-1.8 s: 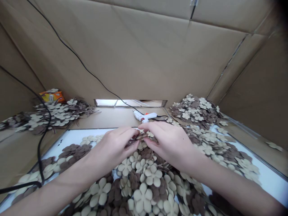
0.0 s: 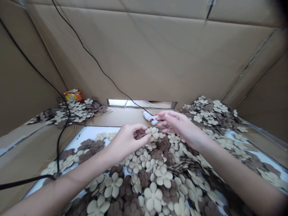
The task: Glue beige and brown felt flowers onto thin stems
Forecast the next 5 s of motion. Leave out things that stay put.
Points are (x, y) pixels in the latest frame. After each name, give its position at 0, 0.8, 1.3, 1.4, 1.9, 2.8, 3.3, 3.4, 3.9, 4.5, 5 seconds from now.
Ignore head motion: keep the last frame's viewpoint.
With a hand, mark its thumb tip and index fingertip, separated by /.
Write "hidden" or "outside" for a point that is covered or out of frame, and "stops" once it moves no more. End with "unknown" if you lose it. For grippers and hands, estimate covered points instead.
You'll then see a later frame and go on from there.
right hand: (163, 116)/(159, 116) (152, 132)/(152, 134) (154, 133)/(154, 136) (154, 134)/(155, 136) (156, 134)/(156, 137) (152, 133)/(152, 135) (183, 110)/(180, 116) (184, 120)/(182, 127) (171, 123)/(169, 126) (169, 125)/(167, 127) (161, 133)/(167, 130)

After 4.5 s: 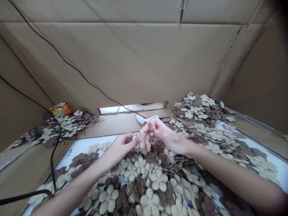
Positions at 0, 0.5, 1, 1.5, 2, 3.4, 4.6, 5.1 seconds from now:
right hand: (154, 130)/(155, 131) (149, 138)/(155, 134) (149, 131)/(152, 128) (150, 129)/(151, 126) (155, 127)/(156, 125) (157, 121)/(161, 120) (162, 117)/(165, 116) (163, 117)/(164, 117)

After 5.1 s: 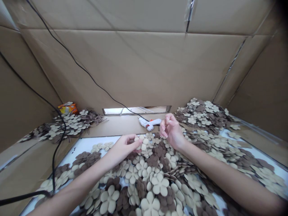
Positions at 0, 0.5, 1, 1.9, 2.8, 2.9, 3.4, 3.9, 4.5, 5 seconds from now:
right hand: (166, 120)/(168, 121) (163, 121)/(163, 120) (162, 123)/(165, 121) (164, 122)/(166, 122) (165, 122)/(167, 122) (165, 122)/(167, 123) (163, 123)/(165, 123) (163, 123)/(165, 124) (161, 123)/(163, 125) (151, 136)/(149, 134)

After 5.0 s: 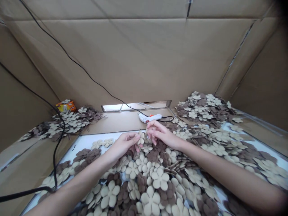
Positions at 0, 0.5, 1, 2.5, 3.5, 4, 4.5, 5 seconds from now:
left hand: (143, 137)/(142, 143) (142, 134)/(145, 142) (142, 133)/(143, 130) (140, 138)/(140, 136) (133, 126)/(134, 132) (140, 132)/(138, 125) (139, 130)/(141, 136) (143, 135)/(143, 142)
right hand: (150, 132)/(148, 130) (145, 137)/(145, 135) (143, 136)/(147, 135) (144, 136)/(142, 134) (144, 135)/(143, 132) (144, 135)/(143, 129) (144, 135)/(144, 131) (143, 136)/(143, 134)

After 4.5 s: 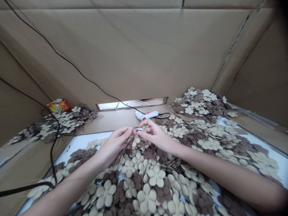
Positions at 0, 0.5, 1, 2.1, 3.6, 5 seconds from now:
left hand: (134, 128)/(137, 134) (139, 133)/(139, 140) (138, 134)/(139, 141) (138, 135)/(137, 142) (136, 134)/(138, 140) (135, 137)/(134, 145)
right hand: (139, 133)/(140, 128) (138, 135)/(139, 131) (138, 134)/(138, 133) (137, 136)/(136, 135) (138, 134)/(136, 131) (134, 138)/(133, 137)

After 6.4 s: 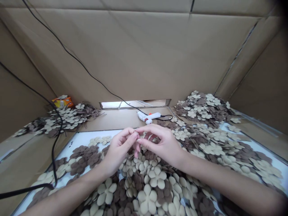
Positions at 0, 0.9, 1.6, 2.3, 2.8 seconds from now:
left hand: (137, 135)/(138, 141) (139, 137)/(140, 145) (139, 137)/(140, 146) (138, 136)/(137, 147) (133, 127)/(136, 134)
right hand: (140, 141)/(136, 133) (144, 140)/(144, 141) (144, 141)/(142, 141) (143, 140)/(142, 141) (150, 129)/(150, 134)

